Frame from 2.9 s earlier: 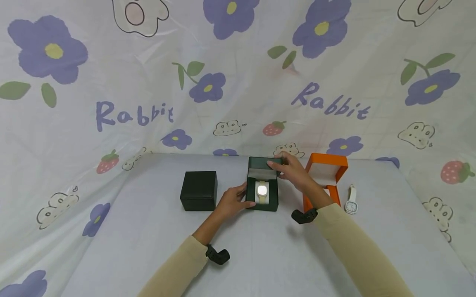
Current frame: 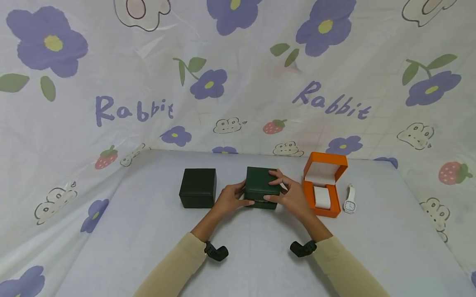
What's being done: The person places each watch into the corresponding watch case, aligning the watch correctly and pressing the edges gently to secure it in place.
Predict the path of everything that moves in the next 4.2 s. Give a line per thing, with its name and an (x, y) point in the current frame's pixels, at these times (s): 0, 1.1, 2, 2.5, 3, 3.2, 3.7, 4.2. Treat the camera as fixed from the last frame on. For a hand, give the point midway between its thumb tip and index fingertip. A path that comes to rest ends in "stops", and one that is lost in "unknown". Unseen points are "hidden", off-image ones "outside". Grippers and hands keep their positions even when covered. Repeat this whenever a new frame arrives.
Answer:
left hand: (254, 187) (253, 181) (278, 175) (295, 180) (299, 180) (300, 180) (305, 181) (312, 186)
right hand: (268, 186) (268, 186) (301, 177) (321, 180) (338, 185) (345, 185) (354, 188) (353, 192)

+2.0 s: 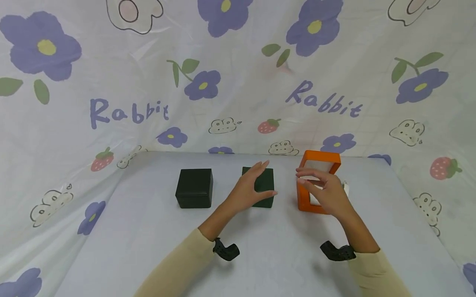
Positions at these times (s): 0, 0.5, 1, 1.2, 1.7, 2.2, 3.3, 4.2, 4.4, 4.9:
white wristwatch: (347, 189) (347, 189) (347, 189) (347, 189) (347, 189) (347, 189) (339, 198) (344, 190) (347, 187) (345, 184)
left hand: (273, 174) (289, 178) (293, 179) (294, 179) (299, 179) (307, 184) (311, 193) (310, 192) (311, 191) (313, 189)
right hand: (295, 175) (315, 178) (332, 182) (338, 183) (348, 186) (348, 190) (339, 195) (342, 186) (346, 181) (347, 176)

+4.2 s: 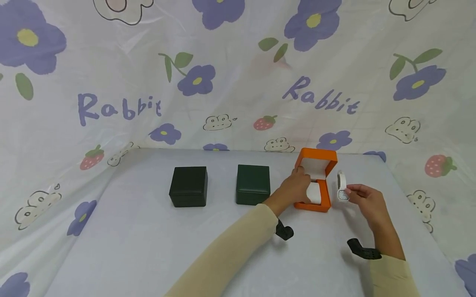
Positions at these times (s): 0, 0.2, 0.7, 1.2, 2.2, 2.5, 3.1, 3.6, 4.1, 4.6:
white wristwatch: (342, 191) (345, 189) (345, 186) (346, 185) (325, 182) (311, 181) (296, 181) (292, 181) (289, 181) (283, 176)
white watch cushion: (314, 193) (314, 192) (314, 191) (318, 185) (301, 188) (293, 188) (285, 185) (282, 183) (280, 182) (275, 177)
left hand: (306, 190) (307, 189) (309, 187) (313, 181) (296, 182) (289, 182) (281, 181) (278, 179) (276, 178) (272, 173)
right hand: (338, 184) (342, 179) (344, 174) (344, 172) (325, 167) (312, 167) (296, 166) (294, 167) (291, 167) (288, 171)

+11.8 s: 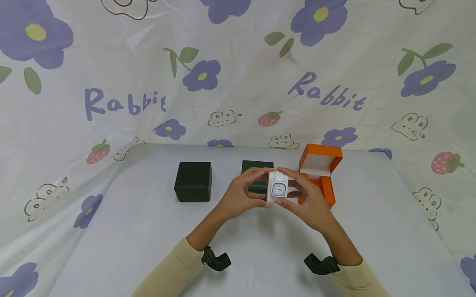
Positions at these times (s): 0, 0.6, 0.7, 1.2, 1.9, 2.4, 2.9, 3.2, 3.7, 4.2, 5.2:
white wristwatch: (279, 189) (278, 187) (277, 186) (279, 186) (295, 183) (305, 182) (312, 179) (316, 178) (319, 179) (320, 181) (320, 183)
white watch cushion: (277, 187) (276, 187) (276, 186) (278, 186) (293, 185) (304, 183) (311, 181) (314, 181) (318, 182) (319, 185) (318, 186)
left hand: (273, 184) (273, 183) (272, 183) (276, 182) (286, 182) (297, 180) (303, 177) (305, 176) (309, 177) (310, 179) (311, 181)
right hand: (277, 182) (278, 184) (279, 184) (282, 184) (295, 182) (306, 181) (312, 178) (315, 178) (318, 178) stops

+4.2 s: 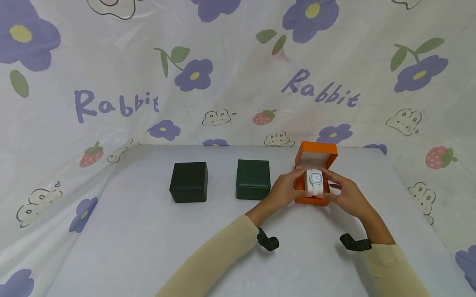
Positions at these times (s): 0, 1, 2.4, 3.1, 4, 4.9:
right hand: (314, 178) (314, 180) (315, 181) (314, 181) (316, 181) (333, 138)

